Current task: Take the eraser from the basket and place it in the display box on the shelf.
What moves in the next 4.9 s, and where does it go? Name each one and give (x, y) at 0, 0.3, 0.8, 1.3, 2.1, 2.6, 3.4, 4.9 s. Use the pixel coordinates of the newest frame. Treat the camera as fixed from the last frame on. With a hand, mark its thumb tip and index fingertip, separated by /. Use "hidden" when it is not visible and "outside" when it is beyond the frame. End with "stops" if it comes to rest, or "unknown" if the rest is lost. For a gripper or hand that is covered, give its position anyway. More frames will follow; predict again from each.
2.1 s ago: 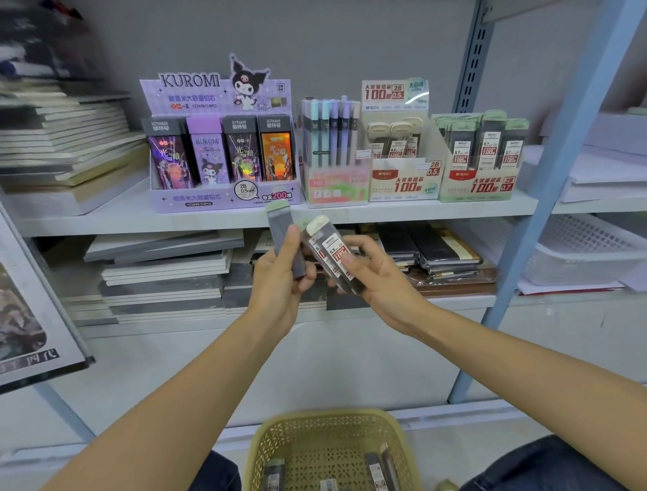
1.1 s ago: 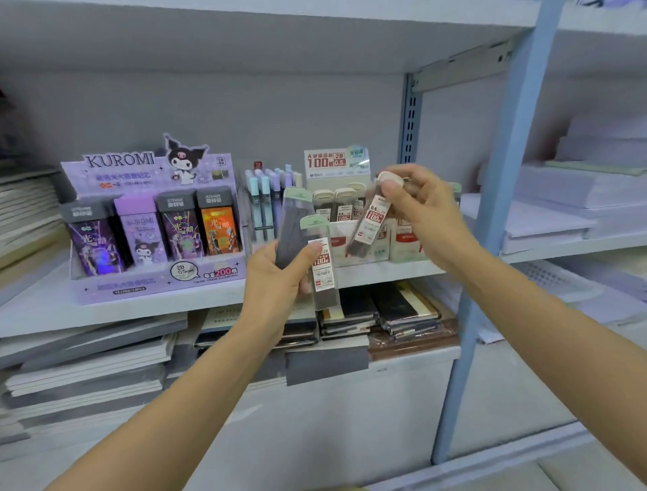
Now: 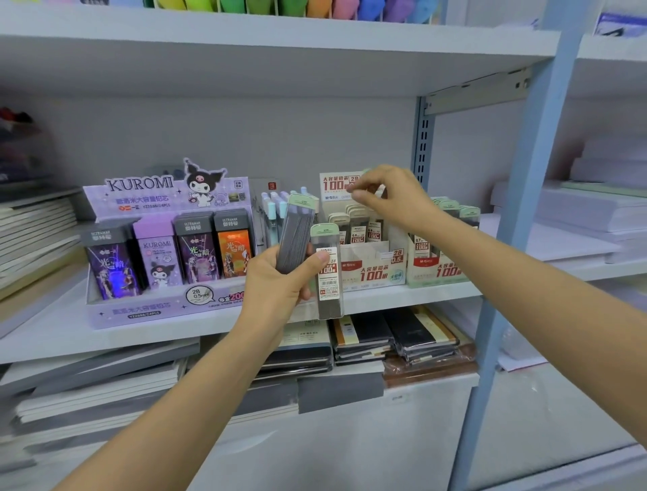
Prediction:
green-capped slim stationery case: (296, 233) (320, 231) (361, 251) (419, 267) (431, 213) (409, 209) (393, 210) (443, 193)
green-capped slim stationery case: (328, 270) (348, 274) (401, 243) (439, 265) (474, 202) (471, 231) (433, 225) (424, 236)
left hand: (325, 252)/(316, 253) (332, 236)/(343, 251) (358, 254)/(361, 244) (433, 265)/(428, 249) (430, 226)/(436, 221) (408, 218)/(416, 219) (391, 223)/(403, 217) (430, 243)/(427, 199)
right hand: (352, 191)/(348, 187) (342, 240)/(335, 236) (407, 207)/(399, 209) (431, 230)/(415, 223) (499, 172)/(480, 176) (477, 196)/(473, 205) (432, 200)/(424, 196) (446, 176)/(433, 176)

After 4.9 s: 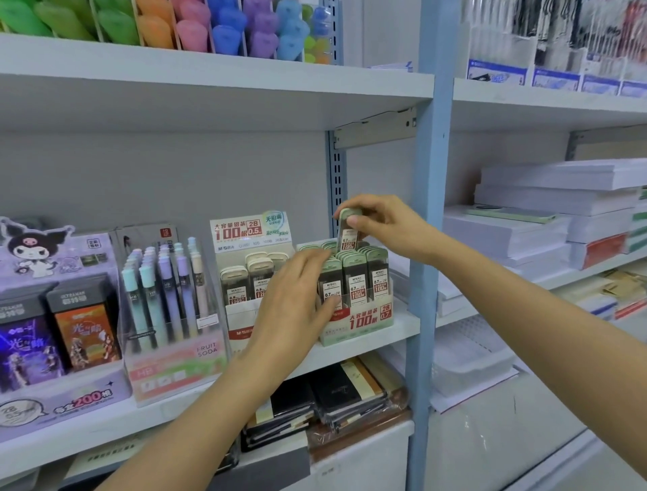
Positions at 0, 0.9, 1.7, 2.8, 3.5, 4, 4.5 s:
left hand: (338, 294)/(330, 244) (279, 380)/(284, 351) outside outside outside outside outside
right hand: (349, 218)/(336, 217) (310, 302)/(302, 307) outside outside outside outside outside

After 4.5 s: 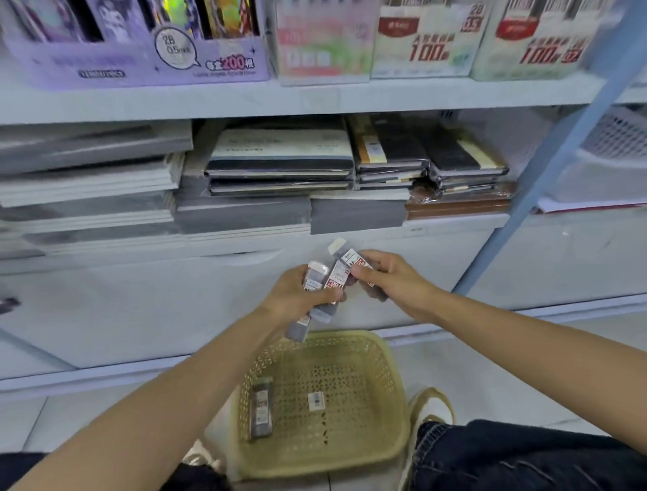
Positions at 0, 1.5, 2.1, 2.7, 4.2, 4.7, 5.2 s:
white-capped slim stationery case: (358, 267) (574, 29) outside hidden outside outside outside
gray-capped slim stationery case: (334, 286) (527, 122) outside outside outside outside hidden
white-capped slim stationery case: (307, 301) (463, 85) outside outside outside outside outside
left hand: (343, 295)/(337, 286) (505, 86)/(504, 77) outside outside outside outside outside
right hand: (351, 266)/(343, 266) (529, 59)/(528, 47) outside outside outside outside outside

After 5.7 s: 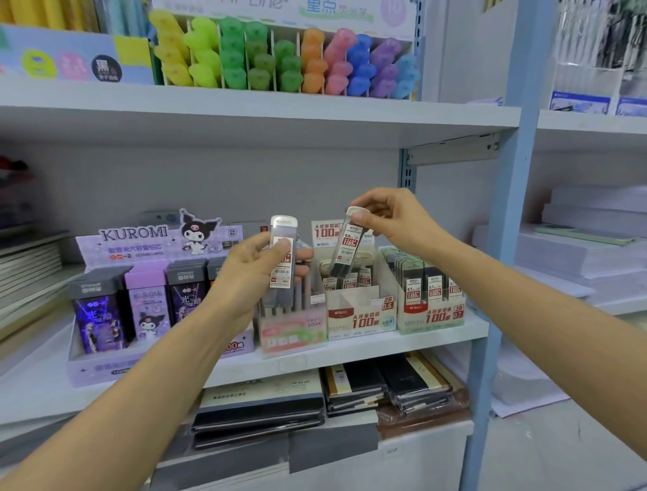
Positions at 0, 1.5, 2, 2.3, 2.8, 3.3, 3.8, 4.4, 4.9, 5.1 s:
white-capped slim stationery case: (349, 243) (350, 274) (350, 274) hidden hidden hidden hidden hidden hidden hidden
white-capped slim stationery case: (282, 261) (372, 252) (370, 275) stops
green-capped slim stationery case: hidden hidden hidden hidden outside outside outside outside outside (288, 469)
white-capped slim stationery case: hidden hidden hidden hidden hidden hidden outside outside outside (253, 463)
slim dark stationery case with label: hidden hidden hidden hidden hidden hidden hidden hidden outside (268, 471)
left hand: (286, 240)/(298, 238) (348, 329)/(352, 291) (338, 335)/(349, 293) (308, 375)/(321, 357) outside outside outside outside outside (269, 449)/(281, 439)
right hand: (351, 213)/(348, 209) (372, 225)/(369, 222) (368, 250)/(361, 245) (339, 257)/(338, 259) outside outside outside outside outside (288, 417)/(278, 411)

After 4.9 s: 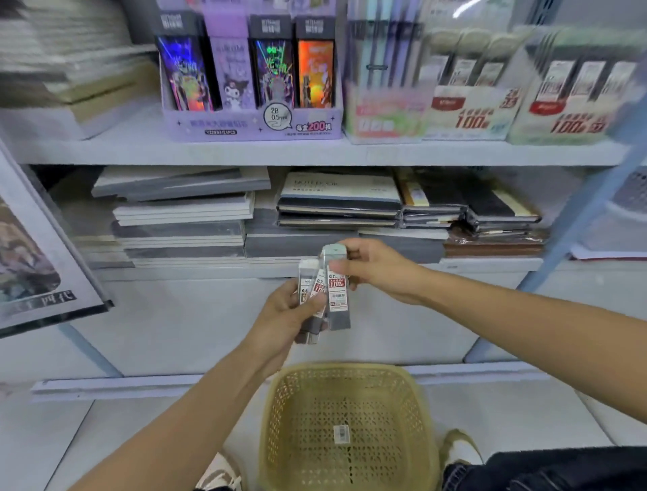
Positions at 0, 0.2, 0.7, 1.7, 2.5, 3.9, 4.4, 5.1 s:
green-capped slim stationery case: (337, 286) (387, 220) outside outside outside outside hidden hidden
white-capped slim stationery case: (306, 296) (340, 229) (484, 69) outside (504, 16) (496, 11) outside (475, 42)
slim dark stationery case with label: (318, 294) (354, 237) (522, 51) outside hidden hidden hidden hidden
left hand: (325, 295)/(326, 285) (361, 215)/(365, 219) (536, 41)/(531, 46) outside outside outside outside (422, 133)/(444, 85)
right hand: (330, 266)/(323, 265) (378, 196)/(365, 193) outside outside outside (549, 22)/(536, 24) outside outside

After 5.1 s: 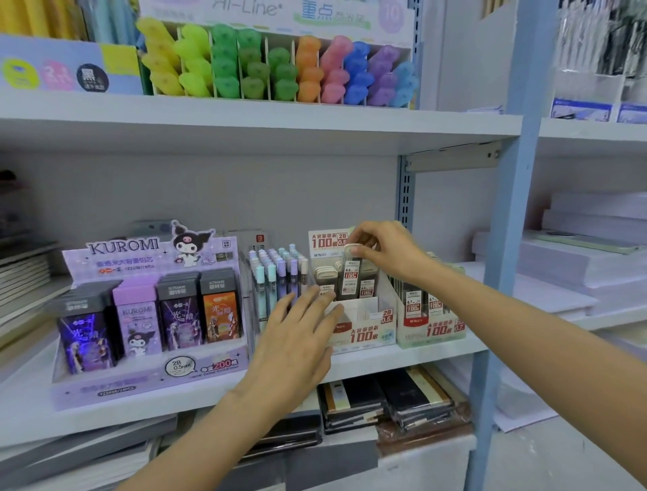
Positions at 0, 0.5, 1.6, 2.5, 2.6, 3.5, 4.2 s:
white-capped slim stationery case: (351, 273) (345, 286) stops
left hand: (321, 356)/(332, 313) (319, 348)/(328, 306) (211, 385)/(219, 360) (249, 370)/(244, 342) (250, 368)/(242, 337) (194, 342)/(168, 294) (84, 313)/(64, 269)
right hand: (348, 248)/(345, 243) (343, 255)/(340, 249) (281, 339)/(282, 318) (316, 335)/(320, 314) (319, 332)/(323, 303) (335, 302)/(336, 279) (177, 296)/(182, 252)

